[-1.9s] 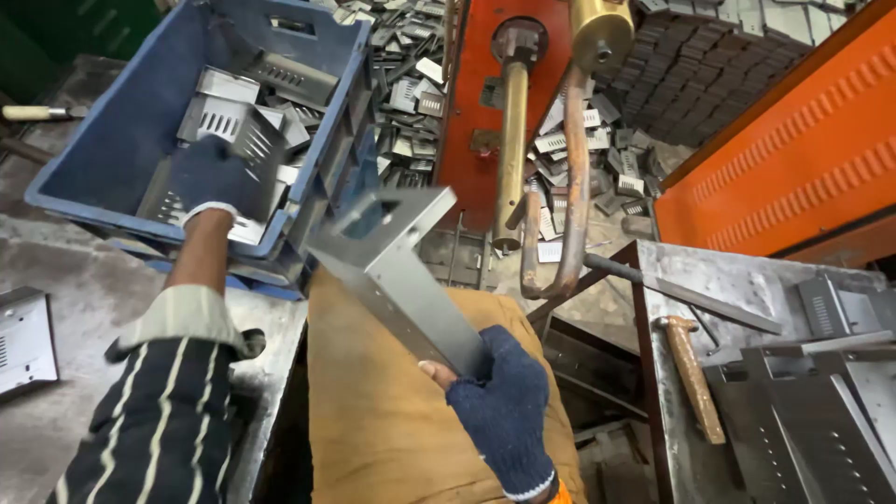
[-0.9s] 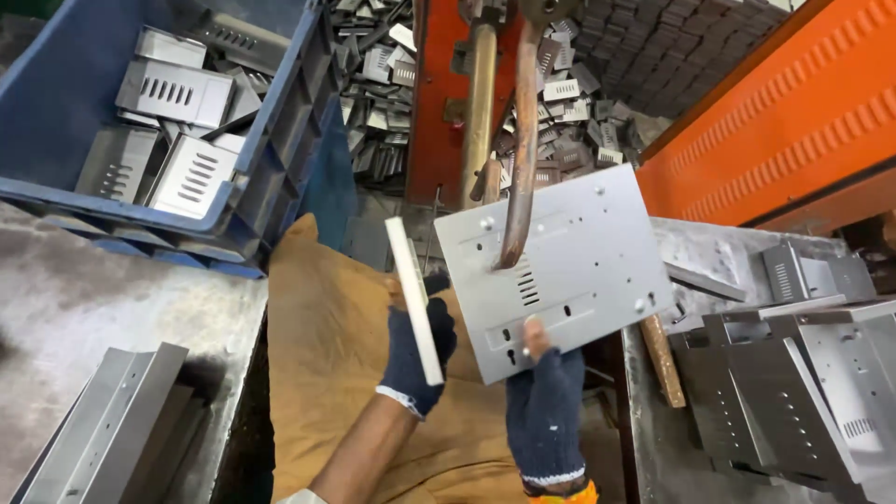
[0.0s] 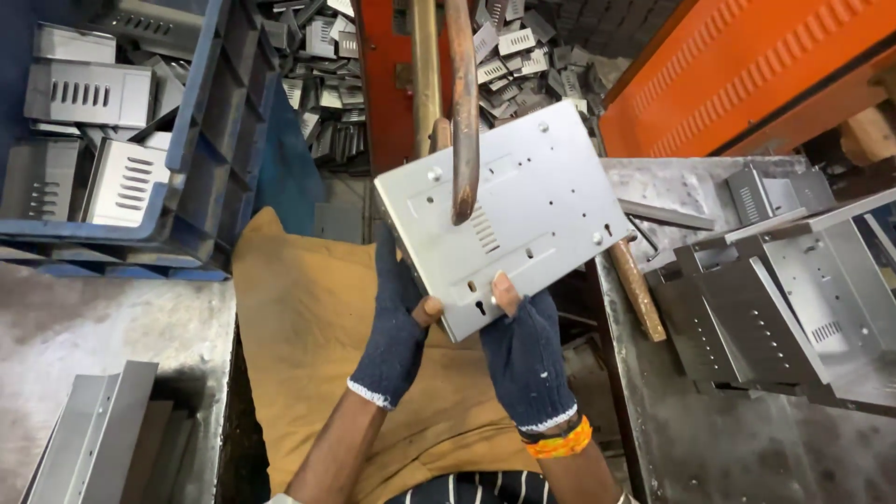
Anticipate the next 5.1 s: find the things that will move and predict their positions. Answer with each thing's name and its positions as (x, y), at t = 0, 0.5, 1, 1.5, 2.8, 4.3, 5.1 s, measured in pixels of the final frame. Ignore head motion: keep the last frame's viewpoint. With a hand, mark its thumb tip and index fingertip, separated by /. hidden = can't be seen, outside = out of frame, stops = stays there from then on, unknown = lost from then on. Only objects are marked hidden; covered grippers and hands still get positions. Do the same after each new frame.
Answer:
bent sheet-metal chassis: (501, 217) (497, 128) (496, 122) (509, 125) (527, 138) (501, 124) (439, 121)
small louvered metal plate: (410, 263) (393, 170) (395, 158) (399, 162) (475, 250) (502, 241) (422, 240)
left hand: (446, 303)/(391, 222) (432, 202)/(372, 154) (429, 195)/(376, 146) (435, 201)/(386, 150) (412, 205)/(428, 190) (448, 241)/(411, 170) (347, 245)/(352, 208)
right hand: (508, 279)/(499, 249) (490, 189)/(482, 169) (473, 206)/(483, 176) (494, 189)/(501, 160) (560, 185)/(560, 153) (555, 147)/(538, 122) (485, 160)/(474, 128)

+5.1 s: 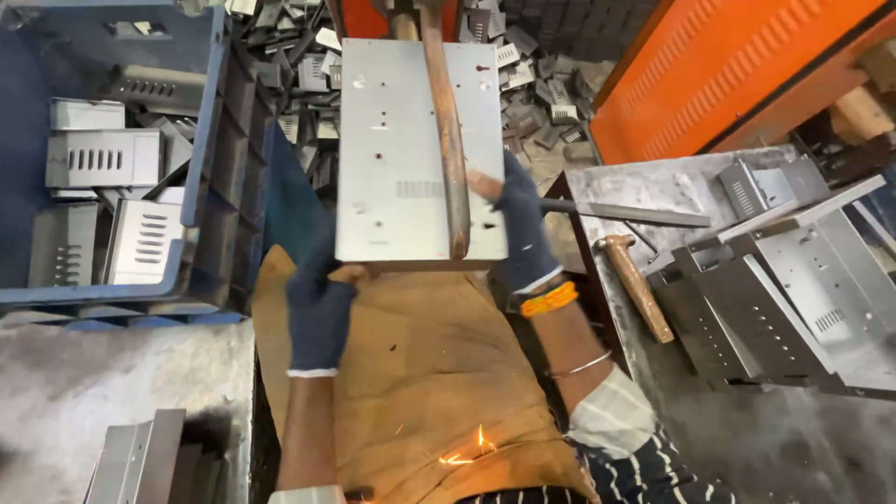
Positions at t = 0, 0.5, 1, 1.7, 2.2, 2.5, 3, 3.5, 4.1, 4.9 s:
bent sheet-metal chassis: (421, 151) (465, 161) (509, 233) (520, 211) (510, 228) (404, 343) (311, 214) (318, 216) (339, 198) (605, 330)
small louvered metal plate: (420, 266) (453, 268) (414, 234) (416, 221) (395, 245) (394, 335) (448, 226) (453, 231) (460, 227) (742, 404)
left hand: (350, 280)/(350, 244) (406, 258)/(347, 217) (437, 247)/(409, 175) (435, 254)/(416, 172) (336, 233)/(386, 187) (291, 326)/(319, 300) (404, 205)/(370, 217) (404, 214)/(382, 220) (415, 205)/(398, 199) (691, 447)/(701, 392)
right hand: (470, 183)/(457, 153) (520, 190)/(496, 174) (474, 186)/(498, 214) (474, 204)/(497, 218) (455, 212)/(481, 233) (470, 287)/(480, 317) (439, 265)/(455, 186) (435, 267)/(451, 199) (467, 216)/(468, 161) (810, 331)/(765, 334)

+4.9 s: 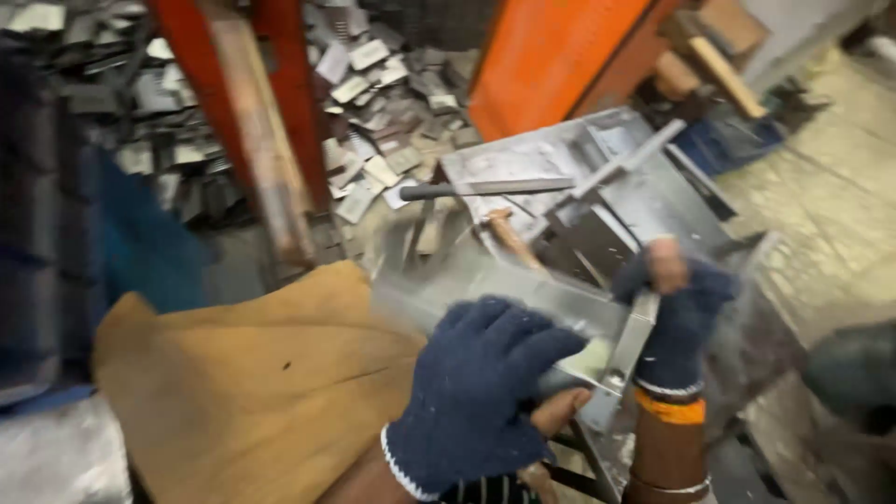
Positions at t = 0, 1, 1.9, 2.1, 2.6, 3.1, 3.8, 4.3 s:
bent sheet-metal chassis: (504, 301) (708, 176) stops
small louvered metal plate: (627, 343) (698, 216) stops
bent sheet-metal chassis: hidden hidden outside outside (68, 326) (152, 266) (24, 144) (380, 153)
small louvered metal plate: outside outside outside outside outside (12, 284) outside (253, 283)
left hand: (579, 393)/(579, 340) (495, 295)/(486, 293) outside outside/(42, 491) outside (29, 286)/outside outside (269, 276)/(290, 275)
right hand: (673, 266)/(642, 277) (515, 241)/(519, 231) (135, 497)/(120, 488) outside (237, 338)/(253, 292) (269, 315)/(309, 296) (270, 270)/(325, 194) (457, 183)/(450, 160)

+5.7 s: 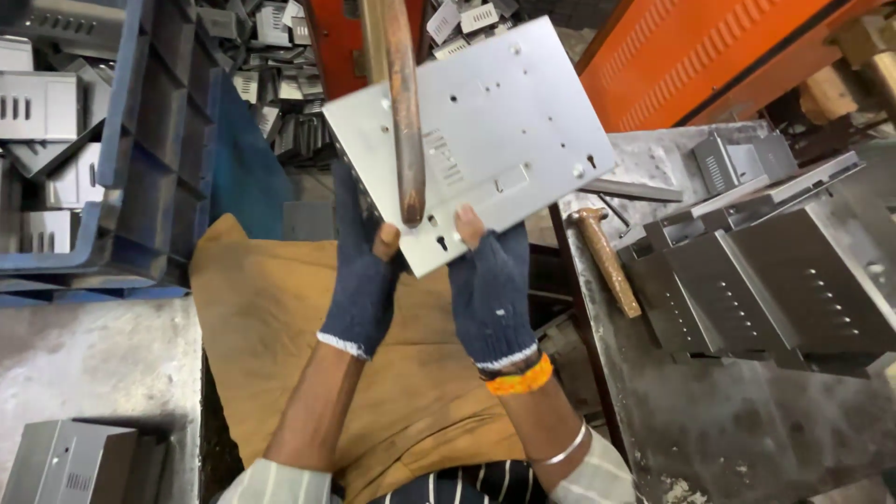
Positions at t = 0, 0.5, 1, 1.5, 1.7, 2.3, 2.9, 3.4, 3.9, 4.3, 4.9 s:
bent sheet-metal chassis: (469, 143) (462, 110) (480, 116) (505, 185) (504, 186) (493, 156) (501, 131) (500, 126) (492, 120) (472, 112) (456, 123)
small louvered metal plate: (361, 189) (355, 154) (368, 173) (465, 280) (467, 285) (467, 268) (479, 252) (483, 248) (482, 239) (485, 228) (468, 241)
left hand: (394, 226)/(347, 162) (388, 181)/(342, 132) (404, 201)/(360, 156) (412, 264)/(405, 233) (421, 271)/(397, 230) (392, 234)/(383, 203) (386, 222)/(391, 212) (386, 221)/(392, 222) (382, 226)/(388, 220) (446, 231)/(400, 208) (417, 246)/(378, 190)
right hand: (467, 215)/(472, 180) (455, 170)/(462, 148) (470, 186)/(483, 152) (560, 215)/(531, 204) (555, 216)/(528, 207) (553, 185)/(528, 170) (551, 172)/(545, 137) (548, 169)/(540, 137) (553, 152)/(541, 113) (543, 129)/(522, 102) (521, 149)/(507, 126)

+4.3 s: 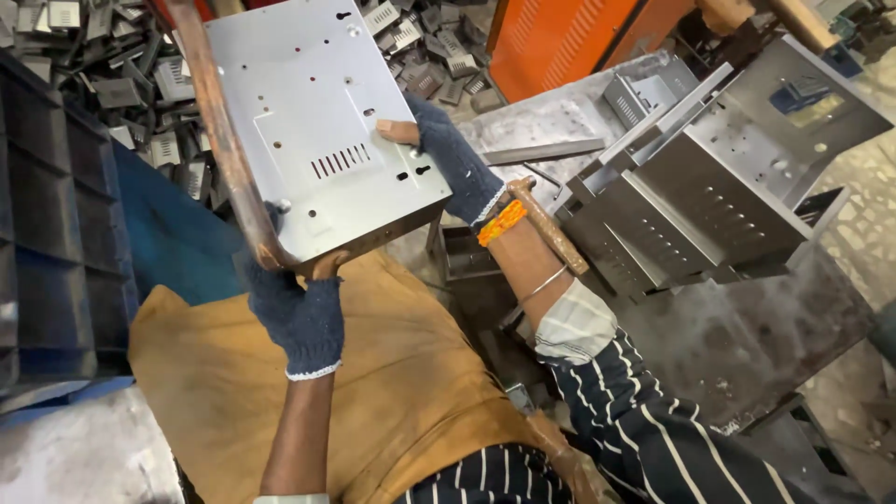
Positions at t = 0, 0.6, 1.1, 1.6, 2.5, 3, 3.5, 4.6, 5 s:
bent sheet-metal chassis: (319, 129) (306, 144) (268, 155) (250, 149) (428, 204) (440, 308) (468, 281) (459, 285) (454, 277)
small louvered metal plate: (371, 238) (358, 255) (297, 284) (245, 280) (453, 297) (433, 295) (461, 267) (452, 274) (449, 263)
ball-peen hammer with brown handle: (550, 228) (550, 228) (550, 228) (550, 228) (550, 228) (533, 217) (557, 199) (553, 266) (546, 271)
left hand: (341, 250)/(287, 242) (316, 274)/(255, 232) (230, 291)/(240, 281) (134, 282)/(183, 248) (449, 305)/(439, 290) (409, 265)/(423, 255) (446, 230)/(457, 228) (435, 240)/(446, 238) (430, 231)/(438, 228)
right hand: (388, 126)/(371, 103) (375, 151)/(364, 131) (332, 181)/(330, 138) (315, 184)/(320, 146) (462, 263)/(449, 257) (518, 226)/(532, 210) (537, 224)/(562, 188) (553, 248)/(534, 238) (542, 250)/(526, 262)

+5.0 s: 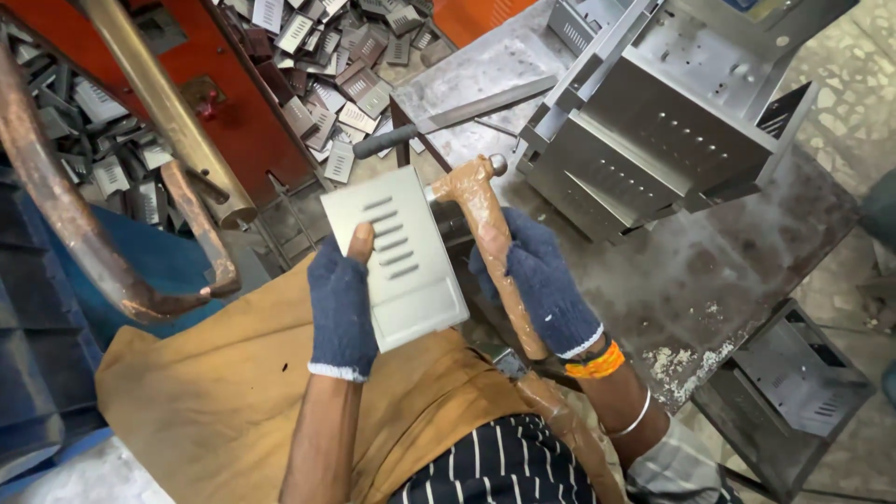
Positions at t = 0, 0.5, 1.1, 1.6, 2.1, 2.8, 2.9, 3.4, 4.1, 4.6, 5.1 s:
bent sheet-metal chassis: (403, 273) (382, 240) (384, 233) (375, 266) (392, 253) (371, 238) (332, 231) (254, 142) (182, 145) (174, 148) (173, 150)
small louvered metal plate: (395, 259) (373, 215) (378, 216) (365, 253) (318, 291) (342, 357) (314, 364) (311, 270) (282, 251) stops
ball-peen hammer with brown handle: (497, 252) (529, 275) (526, 324) (501, 195) (503, 191) (503, 191) (503, 191) (503, 191) (503, 191) (503, 191) hidden
left hand: (363, 230)/(376, 222) (379, 223)/(367, 201) (377, 225)/(366, 206) (353, 265)/(356, 243) (283, 319)/(320, 287) (307, 364)/(281, 315) (272, 369)/(210, 331) (237, 299)/(198, 299) (222, 294)/(180, 301) (245, 296)/(190, 310) (238, 305)/(174, 312)
right hand: (488, 231)/(477, 244) (511, 297)/(531, 231) (517, 299)/(500, 308) (497, 207)/(491, 166) (459, 283)/(457, 308) (439, 255)/(415, 253) (414, 251)/(400, 247) (319, 126)/(301, 120) (230, 99)/(220, 79) (219, 106)/(211, 81) (223, 103)/(214, 91)

